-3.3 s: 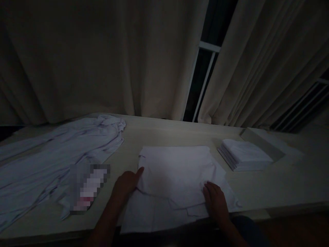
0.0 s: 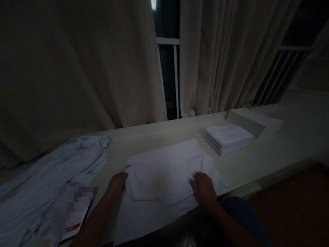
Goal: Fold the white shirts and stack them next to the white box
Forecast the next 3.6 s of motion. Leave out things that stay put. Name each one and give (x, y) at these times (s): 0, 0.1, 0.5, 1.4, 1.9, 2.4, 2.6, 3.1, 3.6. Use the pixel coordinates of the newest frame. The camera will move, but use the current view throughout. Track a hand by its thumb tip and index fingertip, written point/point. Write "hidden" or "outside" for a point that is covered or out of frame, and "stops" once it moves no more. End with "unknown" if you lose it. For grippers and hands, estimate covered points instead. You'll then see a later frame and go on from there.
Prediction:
white shirt: (166, 187) (165, 187) (162, 191) (163, 196) (162, 195) (162, 195) stops
left hand: (130, 168)/(127, 168) (129, 173)/(126, 174) (130, 185)/(125, 184) (133, 181)/(130, 179) (134, 178)/(135, 178) (132, 179)/(136, 178) (134, 179)/(136, 178) (132, 179)/(133, 179) (127, 189)/(127, 191)
right hand: (193, 181)/(194, 178) (194, 181)/(194, 178) (143, 166)/(137, 166) (130, 168)/(126, 169) (128, 168)/(127, 170) (130, 169)/(130, 169) (130, 168)/(129, 169) (129, 167)/(124, 169) (131, 176)/(127, 172)

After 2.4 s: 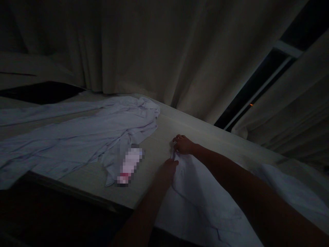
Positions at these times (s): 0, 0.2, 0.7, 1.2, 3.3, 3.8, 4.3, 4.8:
white shirt: (203, 200) (203, 200) (203, 198) (202, 198) (221, 188) (236, 187) (235, 186) (233, 185)
left hand: (180, 163)/(180, 163) (182, 164)/(181, 164) (178, 162)/(176, 161) (173, 169)/(169, 169) (246, 226)/(242, 209) (259, 203)/(248, 197) (256, 207)/(260, 200) (261, 212)/(258, 201)
right hand: (176, 151)/(175, 151) (176, 150)/(175, 150) (178, 148)/(173, 147) (177, 158)/(173, 152) (267, 209)/(265, 198) (266, 200)/(261, 193) unknown

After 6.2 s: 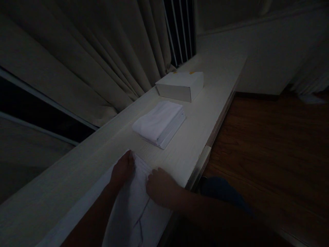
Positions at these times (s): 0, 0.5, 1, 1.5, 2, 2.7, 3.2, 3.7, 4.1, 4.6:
white shirt: (118, 213) (119, 212) outside outside outside outside outside outside outside outside
left hand: (133, 159)/(132, 151) (132, 156)/(130, 147) (157, 210)/(152, 190) (158, 206)/(150, 185) (163, 209)/(152, 188) outside outside outside outside outside
right hand: (149, 190)/(152, 190) (158, 172)/(156, 171) (173, 205)/(165, 194) (161, 178)/(155, 169) (180, 194)/(181, 196) (186, 207)/(170, 197) (190, 197)/(174, 193) (186, 201)/(172, 201) (172, 190)/(159, 187) (172, 202)/(163, 195)

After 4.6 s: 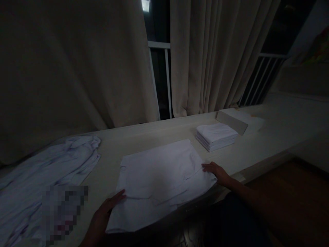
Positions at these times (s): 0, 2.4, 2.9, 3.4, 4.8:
white shirt: (160, 182) (161, 174) stops
left hand: (122, 206)/(127, 197) (120, 183)/(115, 185) unknown
right hand: (208, 179)/(203, 171) (201, 158)/(202, 154) (204, 159)/(204, 155) (202, 156)/(202, 151) (185, 162)/(192, 155)

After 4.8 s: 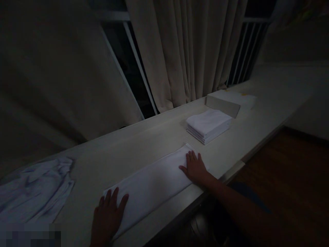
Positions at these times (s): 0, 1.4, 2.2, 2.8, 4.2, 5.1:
left hand: (121, 207)/(124, 196) (163, 195)/(160, 179) (166, 196)/(160, 177) (176, 180)/(172, 167) outside/(105, 232) (120, 246)/(100, 237)
right hand: (180, 166)/(186, 154) (166, 185)/(166, 169) (186, 175)/(196, 160) (185, 157)/(189, 148) (110, 245)/(110, 224) (85, 217)/(100, 193)

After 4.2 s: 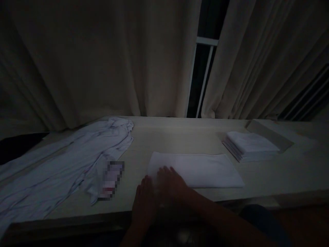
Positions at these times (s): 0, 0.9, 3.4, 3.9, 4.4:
white shirt: (194, 171) (194, 171) (202, 167) (201, 166) (194, 167)
left hand: (158, 193)/(153, 178) (161, 193)/(151, 178) (246, 194)/(250, 183) (251, 198)/(253, 185) (254, 199)/(255, 185)
right hand: (162, 185)/(160, 174) (144, 161)/(151, 153) (218, 162)/(226, 158) (220, 157)/(226, 155) (220, 159)/(225, 156)

